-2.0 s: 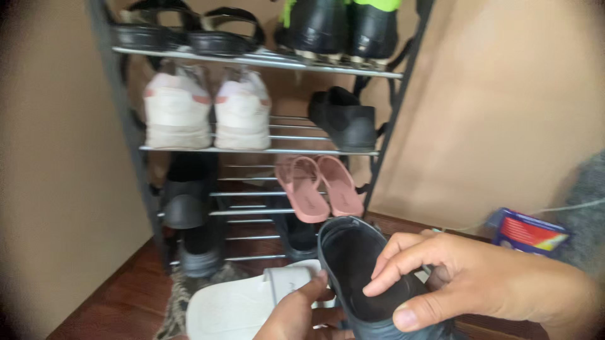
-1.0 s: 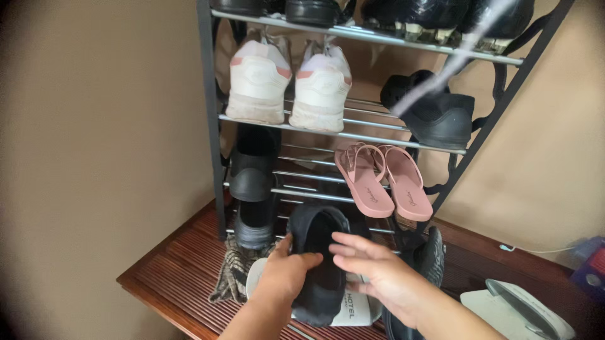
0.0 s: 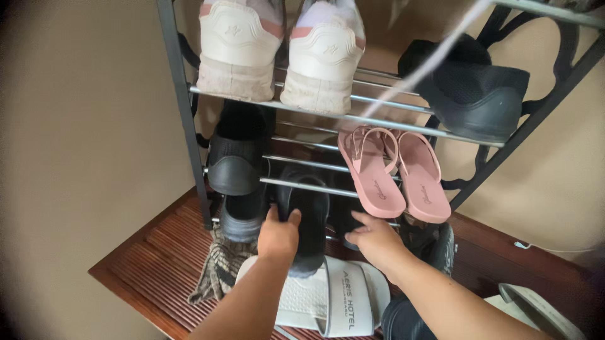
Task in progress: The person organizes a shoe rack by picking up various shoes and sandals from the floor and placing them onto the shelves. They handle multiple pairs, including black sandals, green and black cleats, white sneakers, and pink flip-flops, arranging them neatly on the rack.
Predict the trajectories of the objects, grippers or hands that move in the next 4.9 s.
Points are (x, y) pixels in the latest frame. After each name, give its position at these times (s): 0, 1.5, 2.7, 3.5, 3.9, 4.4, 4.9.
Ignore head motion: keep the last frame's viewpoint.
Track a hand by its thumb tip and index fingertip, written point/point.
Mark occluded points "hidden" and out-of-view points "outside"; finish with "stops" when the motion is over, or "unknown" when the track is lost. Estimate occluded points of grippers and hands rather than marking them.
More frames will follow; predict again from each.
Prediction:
dark blue-grey slip-on shoe: (303, 217) (299, 195) (308, 186) (307, 193) (301, 193) (297, 199) (297, 199)
left hand: (298, 209)/(274, 200) (295, 209)/(287, 231) (241, 209)/(213, 223) (259, 197)/(248, 220) (256, 194)/(251, 217) (285, 238)/(261, 221) (319, 215)/(320, 233)
right hand: (347, 237)/(352, 212) (365, 227)/(365, 232) (318, 212)/(343, 194) (317, 205)/(317, 205) (312, 205)/(316, 207) (368, 240)/(366, 231) (376, 241)/(381, 233)

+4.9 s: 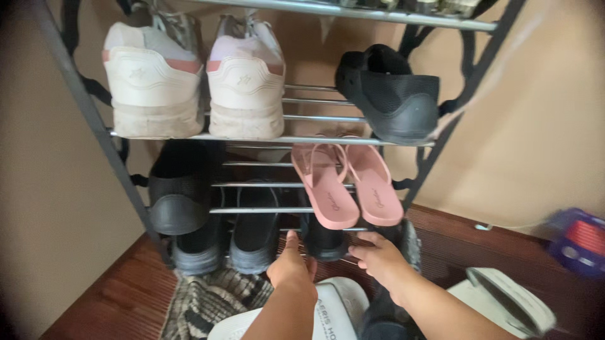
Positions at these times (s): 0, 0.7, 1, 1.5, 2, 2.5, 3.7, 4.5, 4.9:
dark blue-grey slip-on shoe: (255, 229) (266, 218) (263, 226) (257, 232) stops
black knit Courtney shoe: (182, 189) (182, 189) (182, 189) (182, 189) (189, 169) (194, 177) (267, 202) (181, 213) hidden
left hand: (290, 233)/(295, 251) (261, 228)/(266, 242) (252, 245)/(263, 256) (205, 235)/(193, 231) (213, 187)/(140, 156) (211, 213)/(185, 167) (297, 243)/(243, 221) (131, 280)/(4, 272) unknown
right hand: (351, 250)/(356, 239) (347, 256)/(355, 241) (327, 282)/(327, 257) (315, 229)/(303, 210) (311, 168)/(327, 95) (310, 221)/(304, 129) (278, 221)/(284, 208) (330, 230)/(291, 176) unknown

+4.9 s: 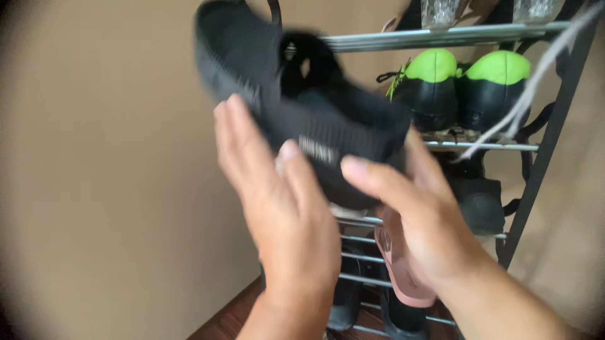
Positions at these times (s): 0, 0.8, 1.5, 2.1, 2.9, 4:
black knit Courtney shoe: (298, 104) outside outside outside (266, 29) (266, 29)
left hand: (287, 143)/(232, 95) outside (303, 18)/outside (297, 25)/outside (308, 189)/(278, 145) (312, 197)/(271, 163)
right hand: (359, 168)/(349, 109) (320, 3)/outside (313, 71)/(316, 19) (312, 82)/(315, 19) (352, 185)/(348, 132) (328, 215)/(359, 156)

